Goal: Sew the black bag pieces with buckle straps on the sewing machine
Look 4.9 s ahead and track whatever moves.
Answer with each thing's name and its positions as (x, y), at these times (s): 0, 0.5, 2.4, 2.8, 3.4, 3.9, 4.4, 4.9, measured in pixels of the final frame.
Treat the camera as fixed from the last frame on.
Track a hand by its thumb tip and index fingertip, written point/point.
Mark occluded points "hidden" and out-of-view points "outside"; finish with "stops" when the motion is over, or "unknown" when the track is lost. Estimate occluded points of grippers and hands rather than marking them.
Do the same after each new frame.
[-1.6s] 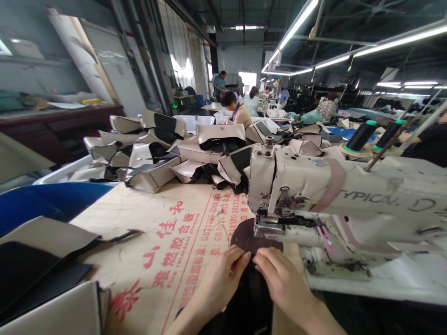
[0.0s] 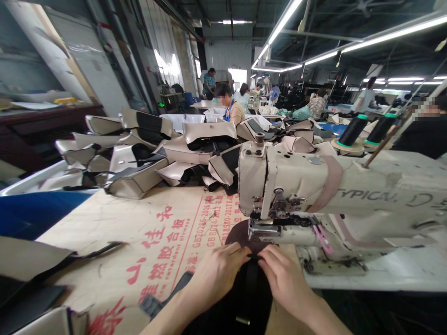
black and beige bag with buckle strap: (241, 300) (237, 306) hidden (192, 222) (192, 226) (197, 219) (194, 217) (194, 215)

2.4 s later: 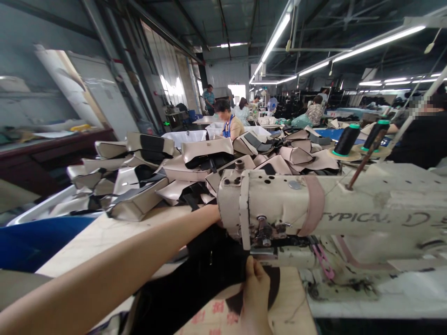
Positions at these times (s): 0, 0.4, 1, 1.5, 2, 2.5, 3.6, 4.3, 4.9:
black and beige bag with buckle strap: hidden (184, 252) (186, 255) (192, 246) (189, 244) stops

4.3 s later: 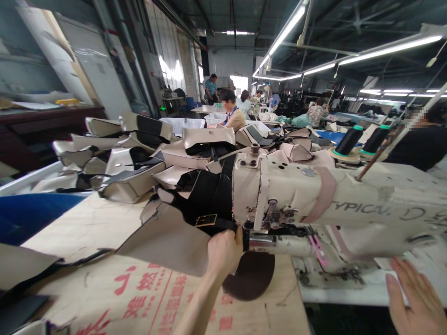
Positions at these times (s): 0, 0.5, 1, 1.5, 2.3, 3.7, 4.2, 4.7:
black and beige bag with buckle strap: (190, 223) (189, 225) (191, 224) (193, 218) (194, 215) (194, 217) (190, 217) (144, 248)
left hand: (239, 232)/(234, 244) (240, 232)/(233, 247) (240, 232)/(233, 246) (238, 228)/(233, 240) (236, 228)/(234, 233) (236, 226)/(233, 237) (233, 244)/(234, 237) (188, 266)/(194, 252)
right hand: (387, 288)/(397, 266) (379, 277)/(378, 263) (248, 243)/(246, 253) (249, 237)/(248, 256) (287, 250)/(281, 254) unknown

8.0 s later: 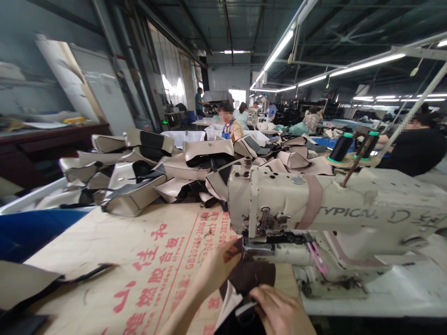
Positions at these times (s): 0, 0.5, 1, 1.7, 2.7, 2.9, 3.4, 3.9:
black and beige bag with buckle strap: (236, 318) (240, 316) (243, 325) outside outside outside (244, 334) (242, 326)
left hand: (237, 256)/(241, 252) (236, 250)/(239, 246) (226, 246)/(226, 236) (220, 308)/(245, 299) (249, 288)/(244, 302) (253, 285)/(247, 298) (229, 306)/(251, 287) (238, 285)/(249, 283)
right hand: (263, 306)/(251, 298) (267, 307)/(252, 295) (267, 303)/(254, 290) (263, 307)/(249, 297) (263, 305)/(257, 295) (267, 303)/(253, 295) (265, 298)/(254, 288) (261, 288)/(250, 279)

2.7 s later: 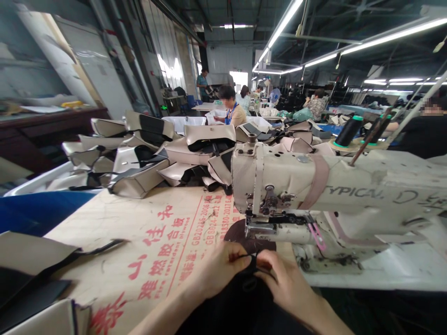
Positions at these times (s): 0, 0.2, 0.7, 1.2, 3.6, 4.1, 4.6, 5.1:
black and beige bag with buckle strap: (241, 302) (243, 305) (245, 298) (243, 289) (202, 281) (205, 270) (206, 276) (206, 276)
left hand: (250, 260)/(246, 272) (254, 258)/(249, 269) (232, 274)/(252, 259) (240, 257)/(250, 256) (249, 224)/(236, 221) (242, 221)/(239, 223) stops
right hand: (263, 275)/(257, 266) (267, 273)/(254, 267) (265, 269)/(255, 261) (261, 260)/(251, 253) (249, 232)/(241, 235) (248, 229)/(241, 235) (249, 228)/(243, 239) (250, 226)/(247, 242)

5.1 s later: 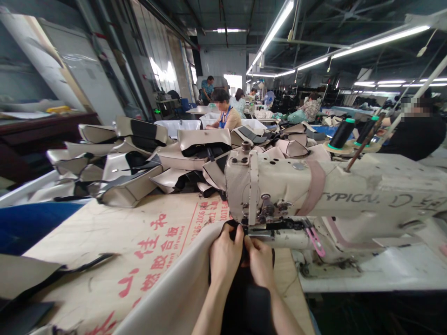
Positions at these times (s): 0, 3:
black and beige bag with buckle strap: (201, 293) (142, 280)
left hand: (239, 229)/(236, 232) (231, 244)/(236, 233)
right hand: (248, 235)/(245, 251) (244, 242)/(238, 241)

